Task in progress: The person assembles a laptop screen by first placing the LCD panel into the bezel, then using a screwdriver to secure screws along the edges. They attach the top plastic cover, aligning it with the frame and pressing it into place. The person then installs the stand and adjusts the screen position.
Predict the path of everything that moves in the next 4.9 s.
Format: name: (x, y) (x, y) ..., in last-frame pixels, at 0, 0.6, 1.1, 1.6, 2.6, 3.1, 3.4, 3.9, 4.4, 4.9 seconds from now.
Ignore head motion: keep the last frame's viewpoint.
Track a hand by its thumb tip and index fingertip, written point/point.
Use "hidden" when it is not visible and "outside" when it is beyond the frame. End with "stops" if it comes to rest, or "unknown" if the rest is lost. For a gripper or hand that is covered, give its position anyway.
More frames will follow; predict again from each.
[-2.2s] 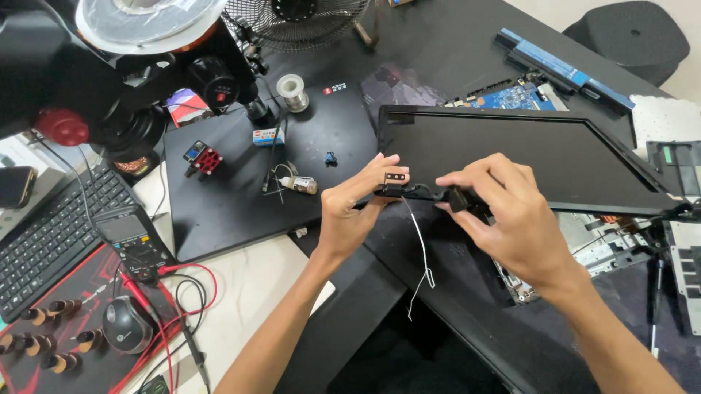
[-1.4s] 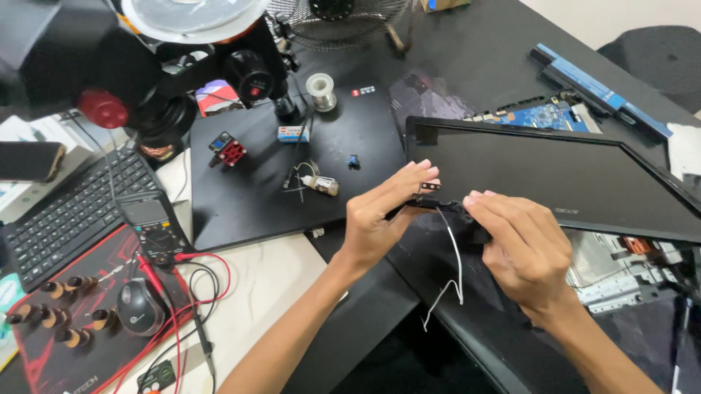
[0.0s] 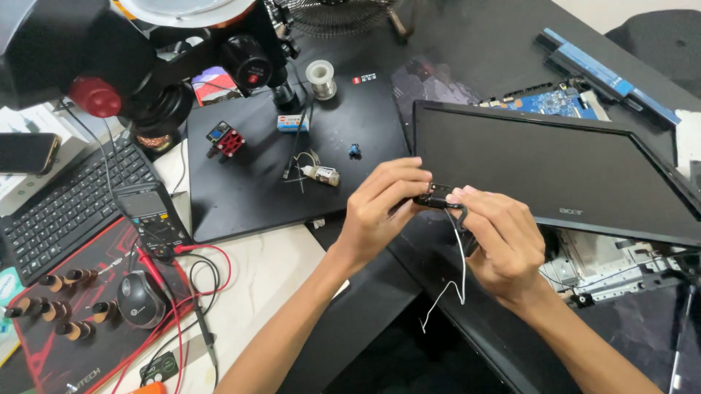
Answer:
black Acer laptop screen assembly: (539, 170) (530, 172) (537, 166) (455, 230) (347, 210) (335, 195) (324, 195) (317, 190) (324, 186) (316, 189)
small yellowish dropper bottle: (322, 174) (322, 174) (322, 174) (322, 174) (309, 144) (293, 132) stops
tiny blue and black component: (355, 150) (355, 150) (355, 150) (350, 146) (339, 137) (330, 126) stops
left hand: (420, 202)/(423, 184) (421, 179)/(429, 174) (392, 175)/(393, 158) (316, 284)/(327, 253) (231, 269)/(243, 254) (230, 250)/(224, 219) (211, 245)/(195, 212) (281, 267)/(275, 230) (269, 258)/(267, 232) (317, 254)/(316, 220)
right hand: (457, 209)/(459, 203) (471, 253)/(455, 217) unknown

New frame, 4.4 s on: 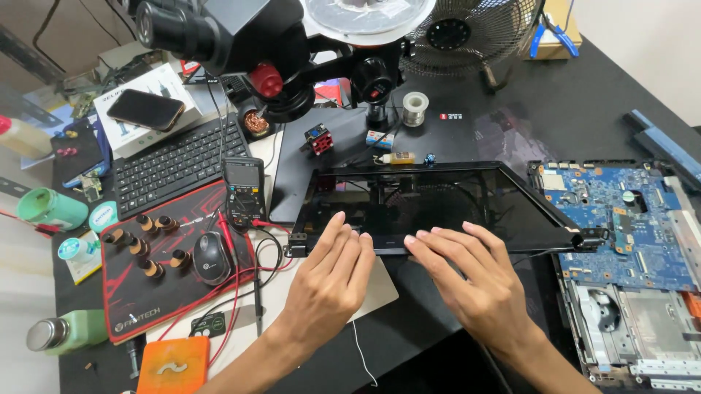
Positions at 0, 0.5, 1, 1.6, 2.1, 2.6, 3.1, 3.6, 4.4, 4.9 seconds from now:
black Acer laptop screen assembly: (427, 206) (417, 206) (418, 208) (417, 211) (413, 218) (411, 219) (414, 205) (414, 204) (398, 210) (396, 211)
left hand: (356, 259)/(363, 234) (403, 266)/(413, 235) (425, 265)/(432, 247) (440, 272)/(446, 261) (459, 279)/(470, 253) (463, 280)/(470, 261) (462, 267)/(477, 244) (456, 271)/(472, 246) (427, 288)/(447, 248) (424, 283)/(442, 260)
right hand: (430, 262)/(413, 237) (450, 262)/(439, 240) (473, 261)/(468, 242) (498, 268)/(492, 249) (495, 274)/(491, 257) (502, 323)/(499, 259) (565, 278)/(548, 243) (544, 287)/(542, 251) (496, 296)/(487, 271) (496, 301)/(490, 282)

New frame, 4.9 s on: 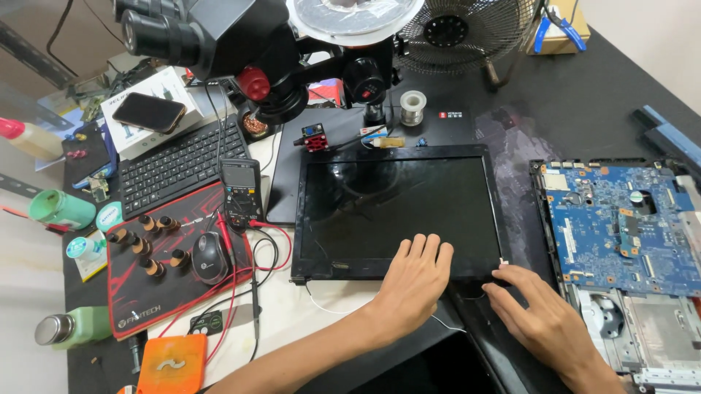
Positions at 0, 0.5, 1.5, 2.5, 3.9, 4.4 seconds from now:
left hand: (424, 284)/(441, 261) (466, 281)/(465, 257) (465, 280)/(462, 250) (468, 282)/(467, 251) stops
right hand: (497, 303)/(491, 284) (501, 306)/(497, 286) (498, 304)/(493, 260) (478, 284)/(478, 246) (478, 285)/(483, 254) (485, 283)/(484, 253)

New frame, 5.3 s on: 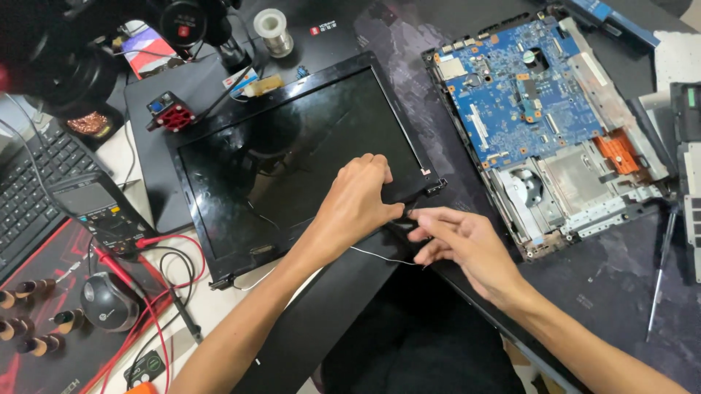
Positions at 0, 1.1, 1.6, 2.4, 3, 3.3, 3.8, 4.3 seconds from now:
left hand: (398, 206)/(384, 180) (403, 202)/(387, 176) (406, 198)/(389, 172) (405, 201)/(401, 171) (405, 204)/(417, 164) (406, 204)/(418, 163) (403, 206)/(425, 165) (401, 201)/(418, 161)
right hand: (429, 224)/(413, 218) (432, 210)/(423, 206) (431, 212)/(424, 203) (435, 210)/(429, 206) (423, 211)/(416, 210) (420, 216)/(423, 211) (418, 218)/(421, 210) (446, 203)/(454, 171)

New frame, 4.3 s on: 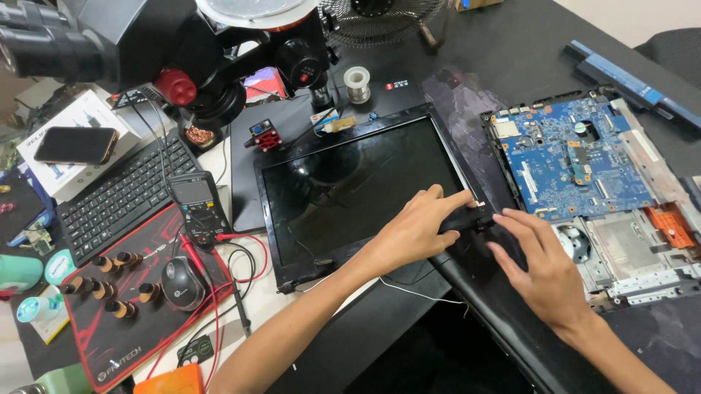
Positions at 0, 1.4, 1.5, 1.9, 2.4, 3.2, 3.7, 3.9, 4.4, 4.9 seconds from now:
black Acer laptop screen assembly: (364, 192) (363, 188) (359, 185) (359, 191) (361, 203) (352, 201) (331, 192) (330, 190) (328, 193) (335, 192)
left hand: (453, 237)/(473, 202) (459, 234)/(476, 196) (459, 235)/(477, 196) (456, 237)/(475, 196) (441, 243)/(461, 211) (444, 244)/(454, 208) (430, 235)/(438, 203) (429, 234)/(435, 203) stops
right hand: (496, 243)/(508, 215) (494, 233)/(495, 221) (493, 233)/(496, 224) (492, 231)/(500, 228) (491, 233)/(496, 224) (482, 226)/(485, 203) (467, 222)/(466, 197) (462, 221)/(459, 201) (460, 224)/(461, 209) (470, 213)/(464, 200)

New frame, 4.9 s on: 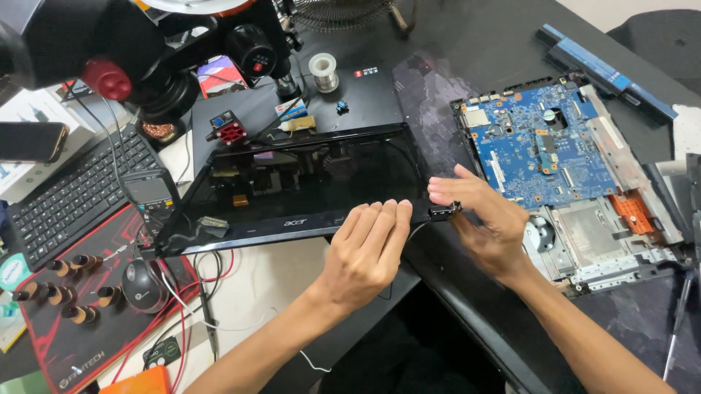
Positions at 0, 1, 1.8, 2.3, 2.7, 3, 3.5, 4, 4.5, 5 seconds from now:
black Acer laptop screen assembly: (301, 187) (303, 190) (308, 194) (312, 192) (317, 196) (332, 182) (325, 151) (316, 175) (312, 240) (325, 272)
left hand: (397, 230)/(402, 200) (393, 242)/(400, 210) (337, 257)/(340, 232) (316, 259)/(318, 236) (282, 267)/(285, 245) (296, 278)/(306, 250) (307, 258)/(310, 228) (475, 178)/(462, 141) (479, 222)/(472, 179) (485, 282)/(476, 253)
right hand: (444, 205)/(436, 192) (478, 206)/(456, 186) (434, 195)/(422, 215) (426, 179)/(417, 185) (433, 180)/(424, 181) (443, 181)/(427, 172) (448, 177)/(433, 152) (453, 181)/(445, 168) (503, 223)/(500, 187) (521, 289)/(513, 266)

